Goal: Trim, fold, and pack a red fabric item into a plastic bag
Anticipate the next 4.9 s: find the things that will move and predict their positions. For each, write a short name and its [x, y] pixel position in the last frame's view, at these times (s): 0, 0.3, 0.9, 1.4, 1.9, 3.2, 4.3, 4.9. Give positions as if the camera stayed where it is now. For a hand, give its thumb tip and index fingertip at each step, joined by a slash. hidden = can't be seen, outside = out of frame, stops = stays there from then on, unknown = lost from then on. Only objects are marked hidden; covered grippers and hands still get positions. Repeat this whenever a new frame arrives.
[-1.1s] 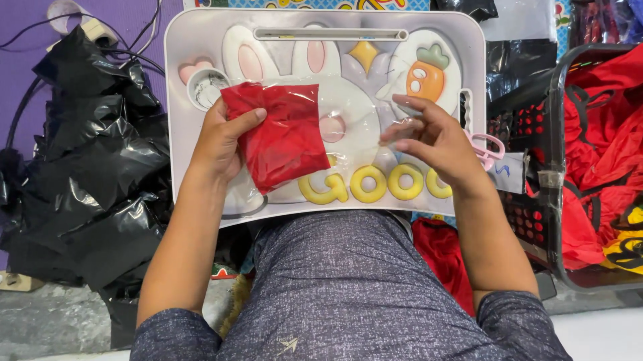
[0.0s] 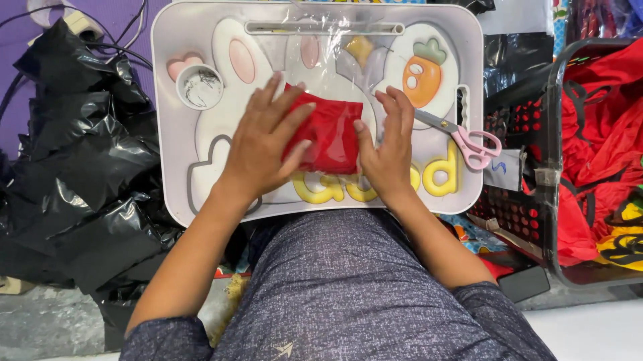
red fabric in clear plastic bag: [323, 132] [319, 131] [314, 130] [313, 132] [310, 130] [320, 143] [312, 104] [307, 103]
left hand: [309, 137]/[311, 101] [320, 131]/[312, 93] [317, 133]/[315, 96] [314, 131]/[311, 92] [313, 171]/[314, 121] [285, 160]/[302, 136] [273, 121]/[267, 107] [266, 105]/[259, 93]
right hand: [353, 124]/[373, 94] [321, 154]/[326, 110] [315, 171]/[316, 114] [311, 172]/[314, 116] [317, 175]/[317, 116] [344, 172]/[332, 132] [346, 122]/[354, 85] [341, 110]/[353, 65]

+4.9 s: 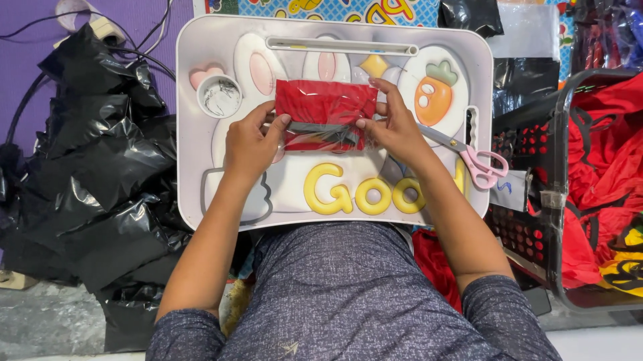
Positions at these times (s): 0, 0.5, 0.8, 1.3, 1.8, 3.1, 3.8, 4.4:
red fabric in clear plastic bag: [325, 115] [322, 113] [320, 113] [321, 112] [320, 111] [343, 108] [346, 93] [349, 91]
left hand: [285, 115]/[279, 103] [289, 140]/[272, 92] [289, 143]/[273, 101] [329, 117]/[316, 77] [326, 117]/[313, 77] [335, 115]/[323, 76] [330, 101]/[319, 83] [331, 98]/[321, 82]
right hand: [356, 123]/[370, 81] [358, 118]/[383, 88] [363, 116]/[383, 94] [327, 125]/[332, 80] [325, 125]/[328, 82] [353, 98]/[355, 58] [476, 82]/[488, 81] [473, 84]/[484, 84]

